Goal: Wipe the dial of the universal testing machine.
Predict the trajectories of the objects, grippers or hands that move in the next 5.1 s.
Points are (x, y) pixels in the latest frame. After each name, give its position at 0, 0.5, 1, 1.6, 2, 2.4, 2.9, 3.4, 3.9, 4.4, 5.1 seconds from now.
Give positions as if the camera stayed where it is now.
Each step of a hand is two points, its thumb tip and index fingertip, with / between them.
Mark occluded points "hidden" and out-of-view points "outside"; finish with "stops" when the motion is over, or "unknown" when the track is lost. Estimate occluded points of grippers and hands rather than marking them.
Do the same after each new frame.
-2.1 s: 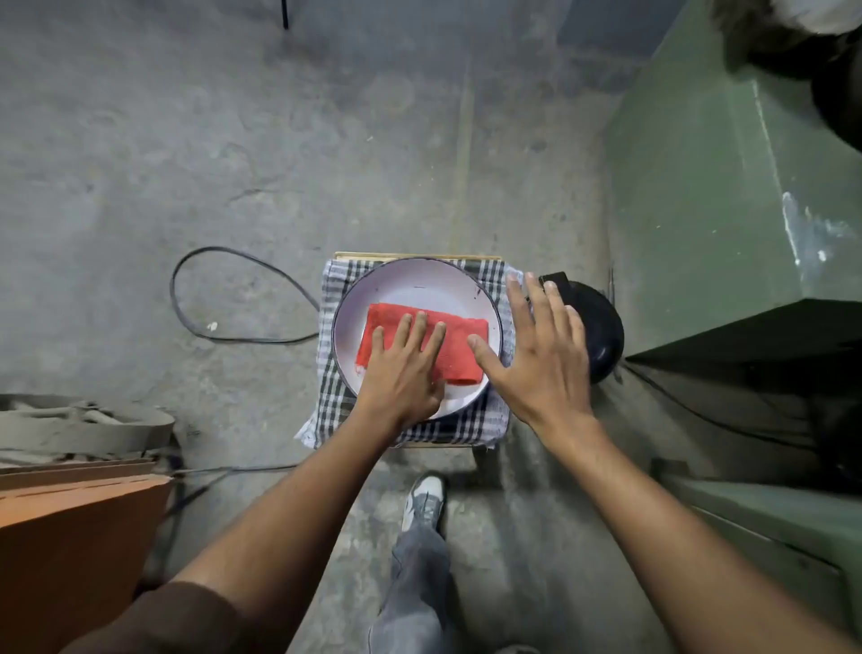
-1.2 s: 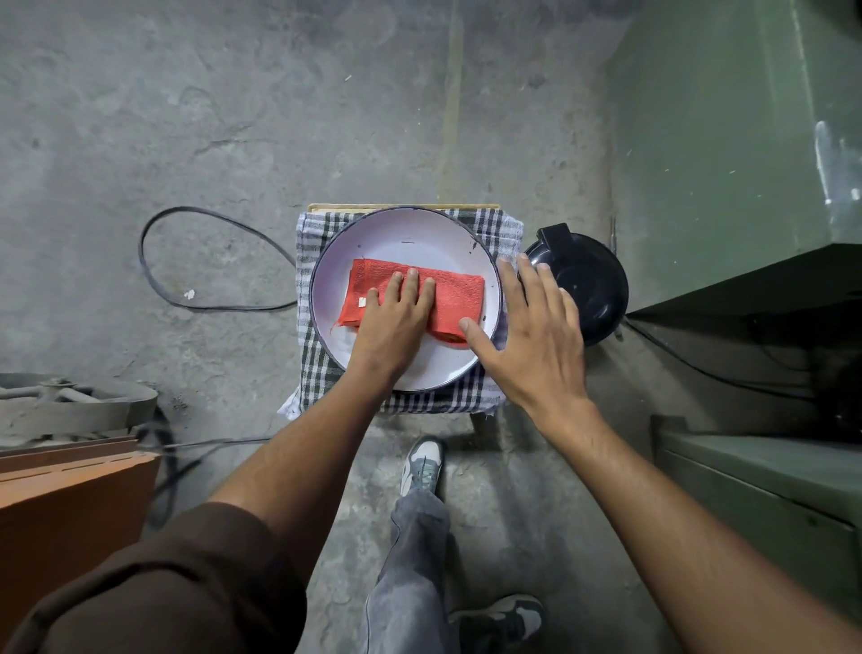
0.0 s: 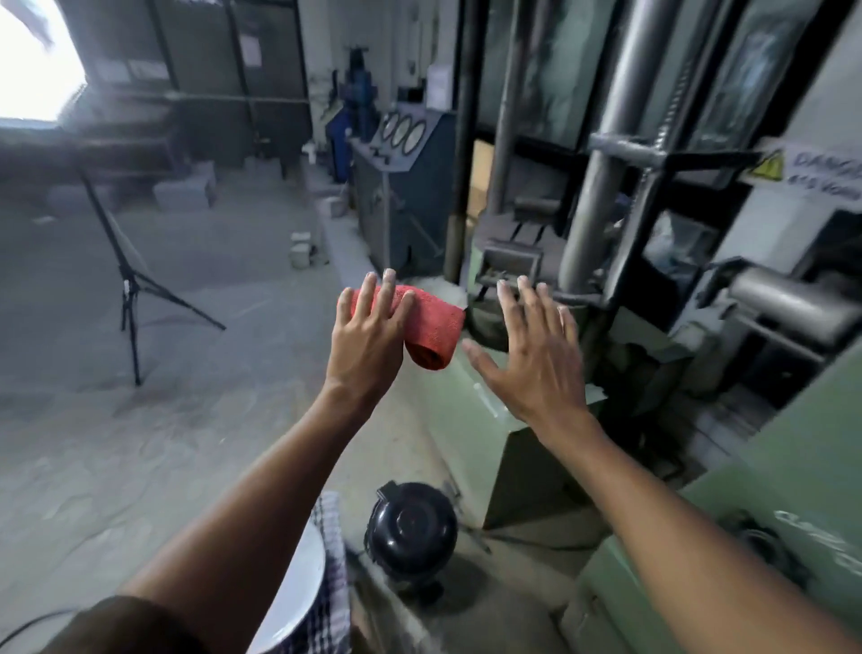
red rag: (411, 321) outside outside outside outside outside outside outside outside outside outside
left hand: (390, 324)/(407, 294) (825, 234)/outside outside outside outside outside outside outside unknown
right hand: (475, 333)/(519, 272) outside unknown

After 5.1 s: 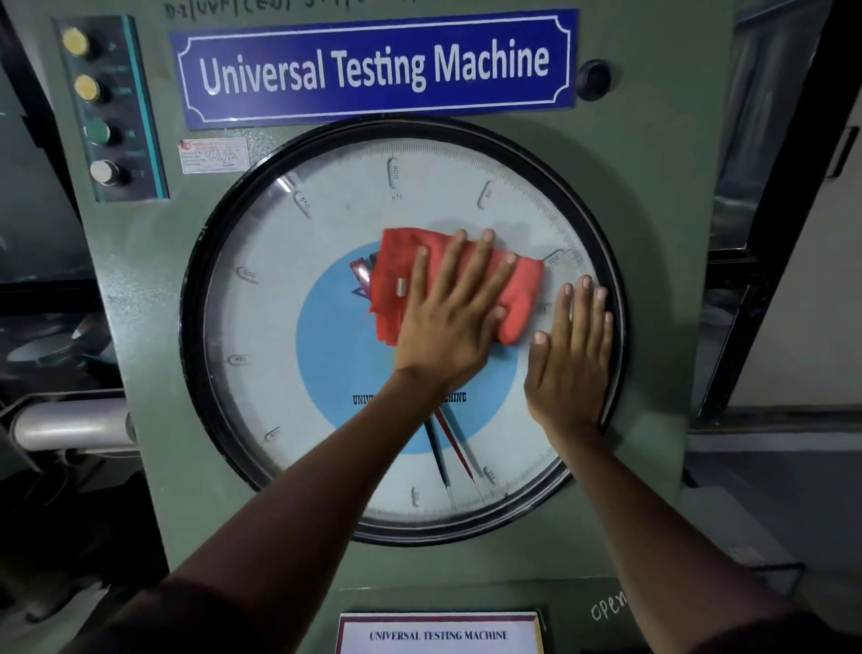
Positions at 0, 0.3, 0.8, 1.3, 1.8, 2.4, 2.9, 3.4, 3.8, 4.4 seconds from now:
red rag: (455, 287) (454, 285) (243, 308) (374, 248) (469, 309) (267, 265) (432, 271) (339, 239) (261, 257) (457, 285)
left hand: (497, 305)/(499, 252) (481, 296)/(484, 244) (283, 304)/(252, 261) (432, 245)/(417, 193) (507, 330)/(514, 278) (308, 258)/(275, 218) (491, 291)/(485, 234) (388, 244)/(369, 191) (308, 236)/(273, 192) (503, 312)/(515, 261)
right hand: (552, 331)/(581, 288) (552, 331)/(583, 288) (519, 301)/(557, 248) (539, 295)/(559, 250) (562, 305)/(568, 256) (522, 307)/(568, 257) (487, 331)/(568, 261) stops

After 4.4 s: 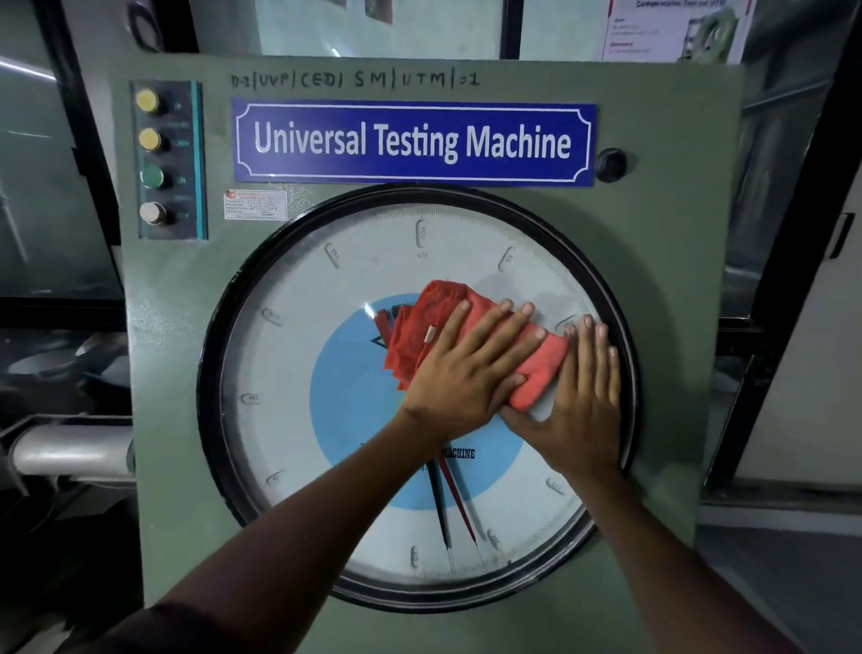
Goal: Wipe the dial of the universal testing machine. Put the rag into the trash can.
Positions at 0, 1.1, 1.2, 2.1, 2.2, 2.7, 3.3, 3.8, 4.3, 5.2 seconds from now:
red rag: (474, 342) (327, 225) (384, 209) (359, 211) (317, 227) (354, 221) (292, 245) (168, 298) outside hidden
left hand: (517, 373)/(532, 325) (381, 204)/(355, 176) (435, 200)/(413, 168) (368, 203)/(351, 180) (325, 214)/(308, 195) (480, 210)/(460, 164) (345, 257)/(312, 189) (184, 306)/(197, 239) outside unknown
right hand: (503, 390)/(586, 328) (501, 393)/(580, 328) (502, 392)/(580, 328) (502, 392)/(583, 328) (501, 391)/(582, 327) (503, 392)/(583, 327) (502, 394)/(580, 327) (377, 370)/(435, 304) outside unknown

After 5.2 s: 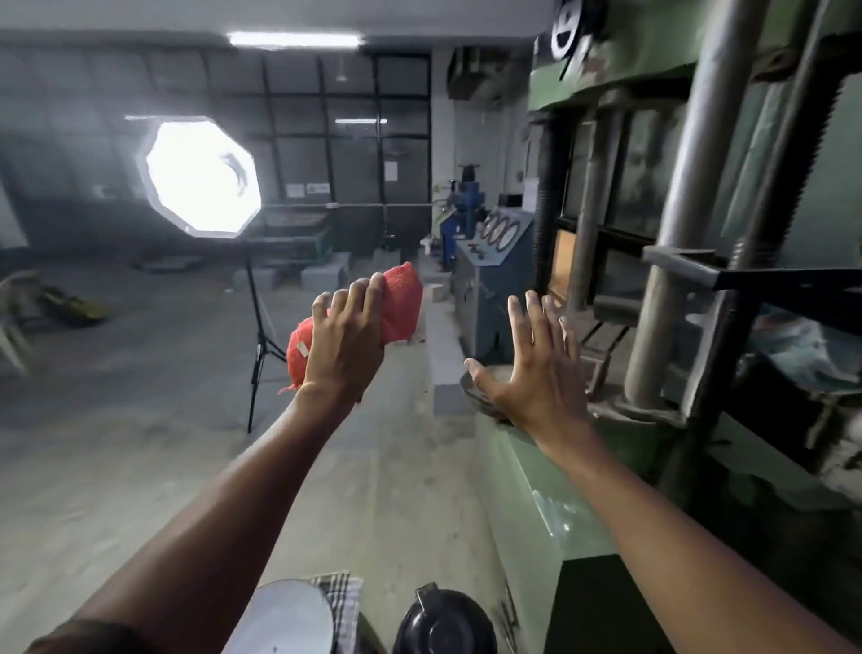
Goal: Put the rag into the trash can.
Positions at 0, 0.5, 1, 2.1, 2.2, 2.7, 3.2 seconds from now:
red rag: (357, 325) (345, 426) (344, 519) (403, 618) (407, 623) (433, 627) (428, 598)
left hand: (367, 330)/(370, 284) (345, 436)/(353, 398) (342, 528)/(352, 490) (407, 626)/(416, 586) (411, 636)/(419, 592) (441, 629)/(448, 600) (453, 629)/(446, 591)
right hand: (473, 357)/(518, 293) (411, 440)/(445, 396) (408, 521)/(441, 477) (444, 590)/(468, 560) (449, 582)/(471, 558) (467, 585)/(487, 563) (469, 589)/(489, 565)

